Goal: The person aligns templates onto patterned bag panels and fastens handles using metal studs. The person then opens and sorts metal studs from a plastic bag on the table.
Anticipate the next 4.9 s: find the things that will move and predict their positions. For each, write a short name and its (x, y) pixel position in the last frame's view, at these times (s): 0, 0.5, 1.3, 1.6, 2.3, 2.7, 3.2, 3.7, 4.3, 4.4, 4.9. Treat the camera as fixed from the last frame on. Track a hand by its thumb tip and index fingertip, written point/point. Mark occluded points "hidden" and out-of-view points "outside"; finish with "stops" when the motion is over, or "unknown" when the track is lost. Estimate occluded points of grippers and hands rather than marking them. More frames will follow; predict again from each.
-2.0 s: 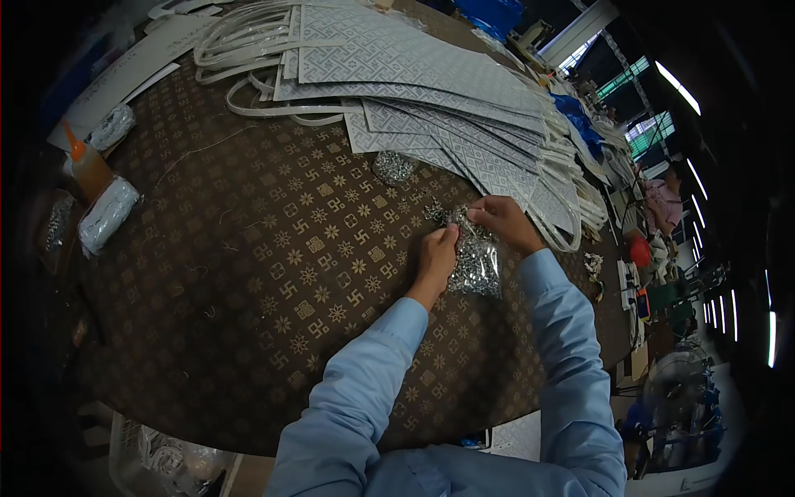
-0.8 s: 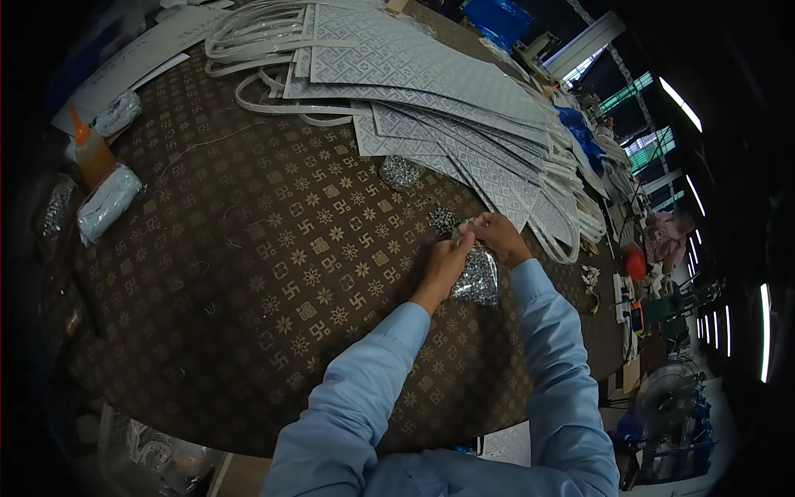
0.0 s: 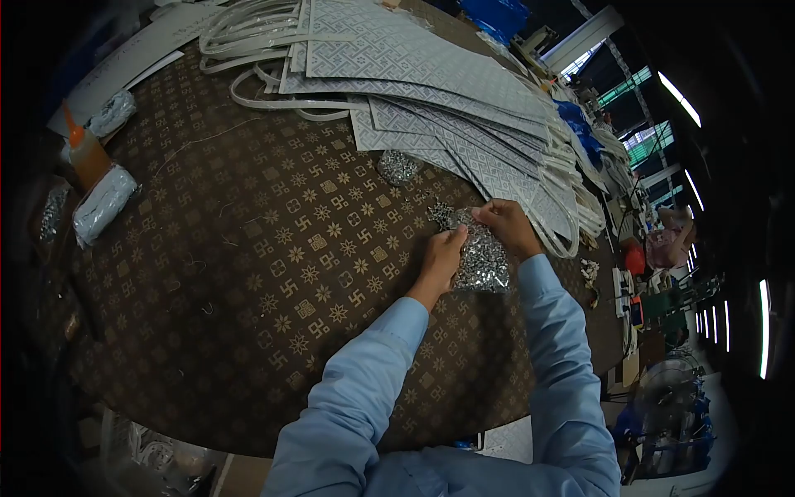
clear plastic bag of metal studs: (481, 258) (478, 266) (475, 265) (474, 266) (471, 269) stops

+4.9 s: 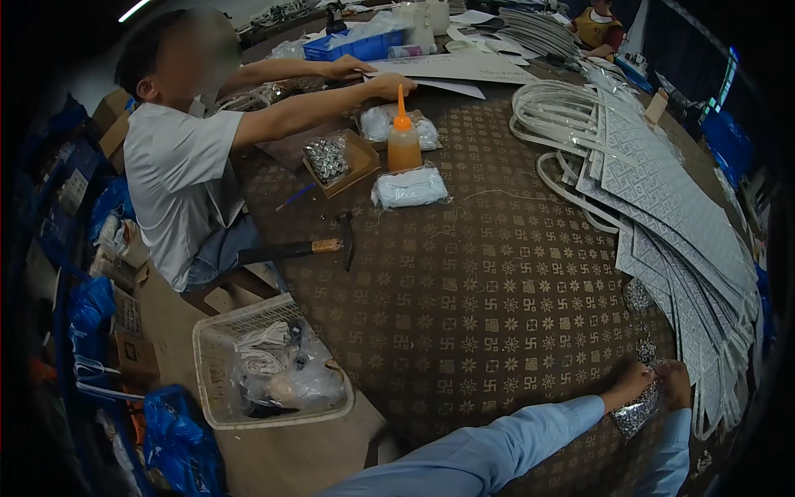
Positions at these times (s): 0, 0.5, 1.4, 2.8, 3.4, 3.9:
clear plastic bag of metal studs: (637, 408) (633, 413) (637, 405) (651, 438) (635, 434) (639, 442)
left hand: (653, 373)/(646, 383) (653, 376)/(647, 382) (655, 369)/(647, 378) (678, 412)/(670, 412) (662, 424)/(655, 418) (640, 430)/(638, 417)
right hand: (658, 367)/(656, 372) (658, 368)/(657, 374) (660, 357)/(661, 369) (683, 406)/(677, 414) (677, 425)/(676, 430) (673, 435)/(676, 428)

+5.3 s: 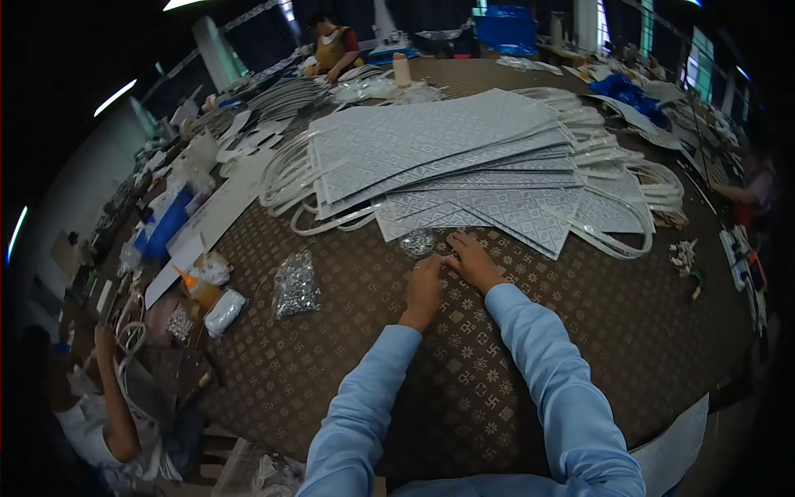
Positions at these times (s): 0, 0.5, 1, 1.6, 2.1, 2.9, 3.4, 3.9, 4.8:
left hand: (439, 271)/(443, 262) (438, 273)/(432, 254) (415, 356)/(408, 340) (393, 343)/(393, 338) (390, 343)/(393, 341) (376, 347)/(385, 345) (391, 340)/(389, 331) (382, 334)/(382, 325) (160, 375)/(171, 389)
right hand: (445, 262)/(449, 239) (447, 262)/(442, 247) (440, 257)/(438, 243) (411, 299)/(420, 294) (396, 331)/(401, 329) (367, 338)/(368, 336) (398, 322)/(400, 320) (387, 319)/(390, 318) (326, 346)/(346, 338)

